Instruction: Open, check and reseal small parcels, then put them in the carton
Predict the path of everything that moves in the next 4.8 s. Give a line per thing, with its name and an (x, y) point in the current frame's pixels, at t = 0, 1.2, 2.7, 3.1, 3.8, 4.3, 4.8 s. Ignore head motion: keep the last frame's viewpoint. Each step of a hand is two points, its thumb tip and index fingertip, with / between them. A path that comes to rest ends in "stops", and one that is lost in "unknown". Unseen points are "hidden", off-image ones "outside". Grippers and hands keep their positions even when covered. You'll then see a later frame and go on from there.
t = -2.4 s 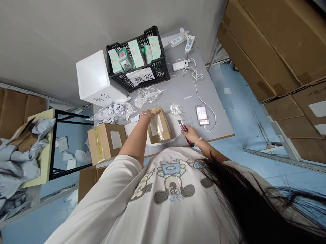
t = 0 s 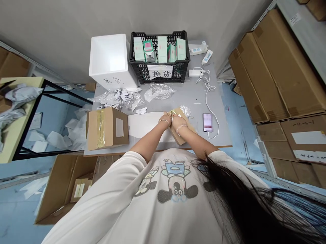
red and black utility knife: hidden (197, 149) (204, 131) (207, 128) (200, 128) (197, 128) (197, 128)
left hand: (171, 114)/(167, 116) (170, 116)/(165, 117) (191, 136)/(193, 112) (192, 135)/(193, 112) (184, 137)/(185, 115) (162, 129)/(160, 118) (167, 136)/(164, 119)
right hand: (176, 121)/(176, 119) (199, 154)/(199, 153) (196, 125)/(197, 127) (197, 128)/(199, 128) (196, 131)/(197, 129) (193, 134)/(195, 120) (188, 135)/(192, 118)

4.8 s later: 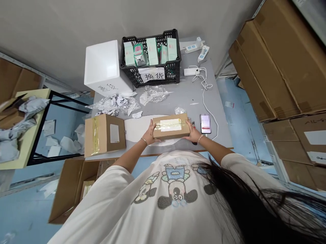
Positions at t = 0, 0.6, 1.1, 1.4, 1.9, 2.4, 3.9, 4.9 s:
small taped cardboard parcel: (171, 127) (168, 133) (167, 132) (167, 128) (167, 124) (166, 126) stops
left hand: (161, 140)/(157, 123) (156, 124)/(153, 122) (155, 147)/(152, 136) (153, 137)/(151, 130) (153, 120)/(151, 120) (155, 131)/(153, 131) (173, 136)/(176, 129) (171, 139)/(177, 131)
right hand: (183, 138)/(186, 120) (175, 126)/(180, 119) (180, 145)/(183, 133) unknown

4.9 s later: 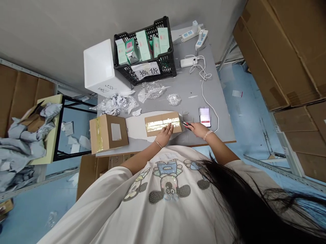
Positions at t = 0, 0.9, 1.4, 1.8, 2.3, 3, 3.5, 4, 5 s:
red and black utility knife: (188, 125) (188, 126) (187, 127) (186, 127) (188, 131) (196, 126) (153, 128) (146, 124) (184, 129)
left hand: (168, 135)/(174, 126) (173, 134)/(173, 118) (173, 134)/(174, 119) (173, 135)/(174, 120) (173, 135)/(175, 120) (167, 132)/(164, 119) (150, 126)/(153, 127) (152, 125)/(153, 129) (153, 121)/(151, 112)
right hand: (187, 126)/(189, 130) (187, 126)/(188, 130) (186, 126)/(187, 130) (186, 127)/(187, 131) (187, 130)/(187, 134) (197, 127)/(197, 130) (159, 129)/(162, 127) (152, 124)/(155, 123) (186, 130)/(187, 130)

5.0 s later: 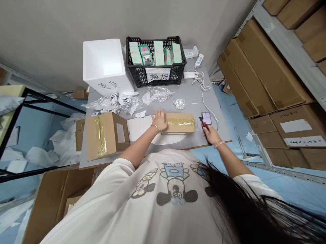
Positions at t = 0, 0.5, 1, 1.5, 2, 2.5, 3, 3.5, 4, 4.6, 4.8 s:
red and black utility knife: (204, 127) (185, 119) (192, 115) (198, 131) (197, 123) (196, 124) (195, 122) (196, 130) (195, 122) (196, 127) (196, 127)
left hand: (168, 121)/(165, 112) (169, 127)/(166, 135) (179, 133)/(178, 124) (187, 136)/(188, 116) (189, 130)/(185, 111) (187, 130)/(185, 112) (187, 131)/(185, 112) (188, 131)/(184, 111) (172, 122)/(167, 113) stops
right hand: (203, 129)/(202, 129) (182, 113)/(181, 116) (190, 111)/(188, 113) (195, 125)/(194, 128) (192, 118)/(191, 122) (192, 119)/(190, 123) (191, 118)/(189, 122) (197, 129)/(197, 132) (195, 128)/(196, 126) (180, 132)/(176, 127) (180, 130)/(176, 127)

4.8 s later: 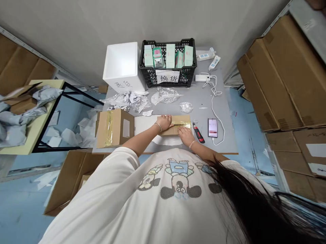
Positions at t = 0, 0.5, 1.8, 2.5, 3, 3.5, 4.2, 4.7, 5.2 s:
small taped cardboard parcel: (175, 125) (175, 125) (174, 125) (175, 127) (176, 127) (176, 127) (174, 129) (160, 121) (145, 112)
pale green product box: hidden (173, 124) (173, 124) (173, 124) (173, 124) (173, 124) (172, 126) (164, 116) hidden
clear bubble wrap piece: hidden (174, 125) (174, 125) (174, 125) (168, 132) (170, 133) (166, 132) (156, 123) (145, 111)
left hand: (174, 125)/(171, 116) (173, 115)/(171, 116) (162, 126)/(159, 113) (167, 137)/(158, 121) unknown
right hand: (180, 134)/(177, 130) (180, 135)/(177, 132) (181, 131)/(188, 124) (191, 125)/(191, 119) (176, 133)/(170, 130) (175, 132)/(177, 132) (173, 127)/(172, 123) (171, 124)/(172, 111) unknown

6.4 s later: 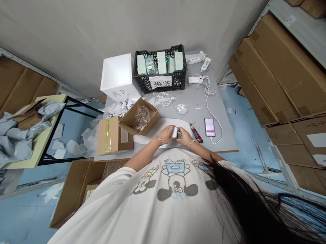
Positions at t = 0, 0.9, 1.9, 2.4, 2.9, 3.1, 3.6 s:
pale green product box: (175, 132) (170, 129) (171, 131) (170, 133) (169, 125) (168, 126) (172, 131)
white cylindrical bottle: hidden (172, 132) (172, 134) (172, 132) (180, 124) (187, 119) (182, 120)
left hand: (174, 139)/(177, 128) (173, 132)/(168, 131) (173, 141)/(170, 127) (173, 140)/(170, 128) (173, 133)/(171, 122) (170, 133)/(167, 122) (172, 138)/(169, 126)
right hand: (175, 139)/(176, 129) (177, 130)/(179, 130) (171, 137)/(172, 128) (171, 136)/(173, 127) (186, 124)/(191, 119) (199, 116)/(201, 115) (195, 117)/(193, 117)

